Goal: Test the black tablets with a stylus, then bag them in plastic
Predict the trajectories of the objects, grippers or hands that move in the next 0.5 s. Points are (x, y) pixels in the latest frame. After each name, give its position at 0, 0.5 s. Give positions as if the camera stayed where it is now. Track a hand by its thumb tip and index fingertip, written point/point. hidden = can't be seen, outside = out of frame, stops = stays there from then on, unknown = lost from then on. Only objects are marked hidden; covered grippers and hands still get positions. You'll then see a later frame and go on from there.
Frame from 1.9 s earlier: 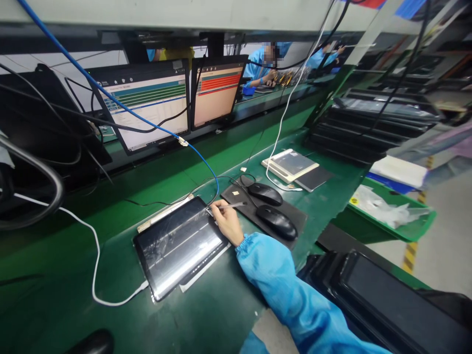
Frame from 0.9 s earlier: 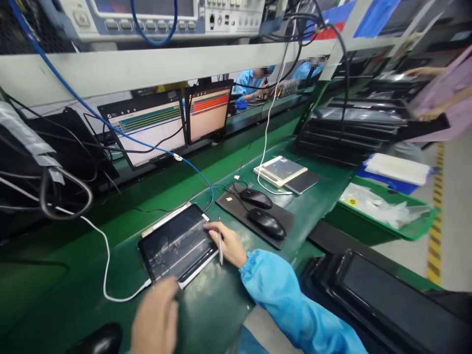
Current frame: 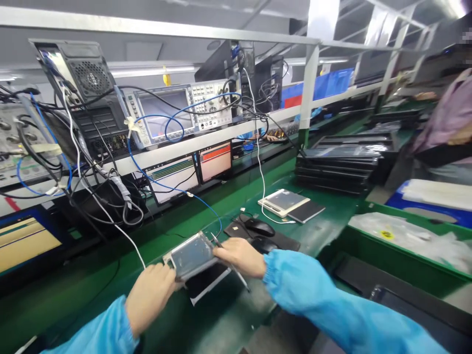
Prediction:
white charging cable: (134, 246) (136, 264)
left hand: (176, 280)/(169, 288) (172, 317)/(158, 336)

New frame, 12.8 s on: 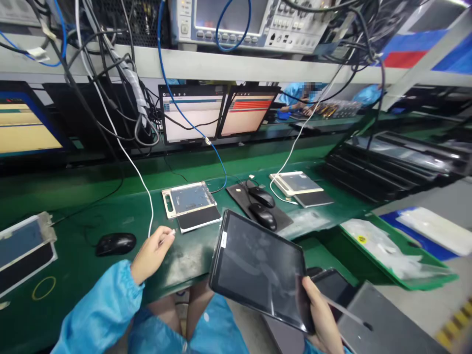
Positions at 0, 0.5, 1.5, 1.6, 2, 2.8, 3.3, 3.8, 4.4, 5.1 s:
black tablet with white sticker: (262, 270) (257, 275) (254, 278) (252, 275) (215, 241) (191, 207) stops
silver stylus: (343, 311) (344, 305) (352, 302) (345, 298) (260, 235) (211, 205) stops
white charging cable: (151, 206) (149, 219) (145, 220) (145, 219) (144, 206) (139, 187) stops
left hand: (172, 235)/(174, 238) (188, 293)/(185, 313) (186, 294)/(164, 311) (185, 290)/(167, 310) (174, 241)/(175, 233) (163, 211)/(160, 205) stops
right hand: (298, 276)/(289, 274) (295, 272)/(288, 263) (298, 266)/(290, 256) (293, 263)/(285, 254) (243, 223)/(241, 223) (211, 195)/(214, 192) (212, 195)/(214, 193) (212, 194)/(213, 191) stops

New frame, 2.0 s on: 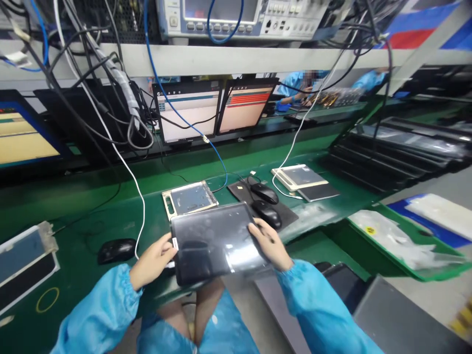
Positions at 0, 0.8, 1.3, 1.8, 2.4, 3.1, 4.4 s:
black tablet with white sticker: (218, 243) (192, 209) (192, 208) (192, 208) (192, 209) (191, 209) (222, 193)
silver stylus: (265, 234) (213, 205) (213, 204) (214, 203) (216, 203) (216, 202) (243, 231)
white charging cable: (143, 211) (138, 191) (138, 191) (138, 191) (138, 191) (138, 191) hidden
left hand: (176, 246)/(177, 236) (164, 214)/(161, 208) stops
right hand: (247, 223)/(245, 222) (213, 195)/(215, 192) (213, 195)/(215, 192) (213, 194)/(214, 190) (213, 195)/(212, 190) (213, 195)/(211, 191) (231, 224)/(227, 218)

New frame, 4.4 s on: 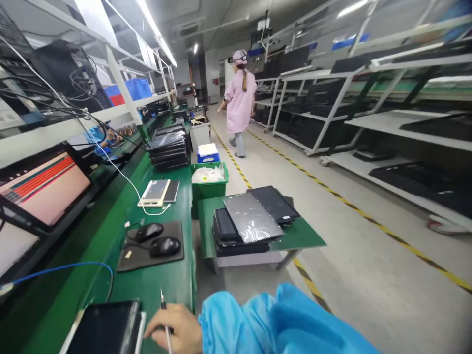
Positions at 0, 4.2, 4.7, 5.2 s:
silver stylus: (165, 320) hidden (211, 111) (183, 124)
gray tablet in plastic wrap: (252, 216) (215, 115) (193, 117) (185, 125)

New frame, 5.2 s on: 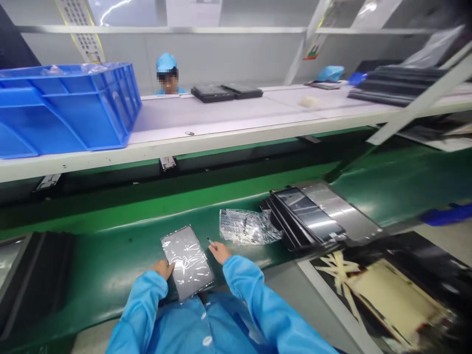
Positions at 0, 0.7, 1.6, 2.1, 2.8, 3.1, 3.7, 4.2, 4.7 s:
silver stylus: (212, 244) (193, 233) (175, 266) (180, 266) (180, 269) (180, 270) (176, 261) stops
tiny black part: hidden (131, 238) (130, 239) (131, 239) (141, 256) (145, 249) (151, 236) (158, 230) (164, 225)
left hand: (174, 261)/(170, 267) (165, 245)/(165, 250) (132, 242)/(130, 243) (135, 241)/(132, 244) (144, 252)/(147, 256) (147, 246)/(150, 254) (153, 233)/(157, 243) (158, 236)/(159, 235) (164, 235)/(166, 236)
right hand: (207, 246)/(210, 249) (189, 238)/(190, 239) (178, 262)/(168, 258) (186, 262)/(173, 256) (188, 263)/(175, 258) (189, 262)/(174, 258) (177, 259)/(169, 251) stops

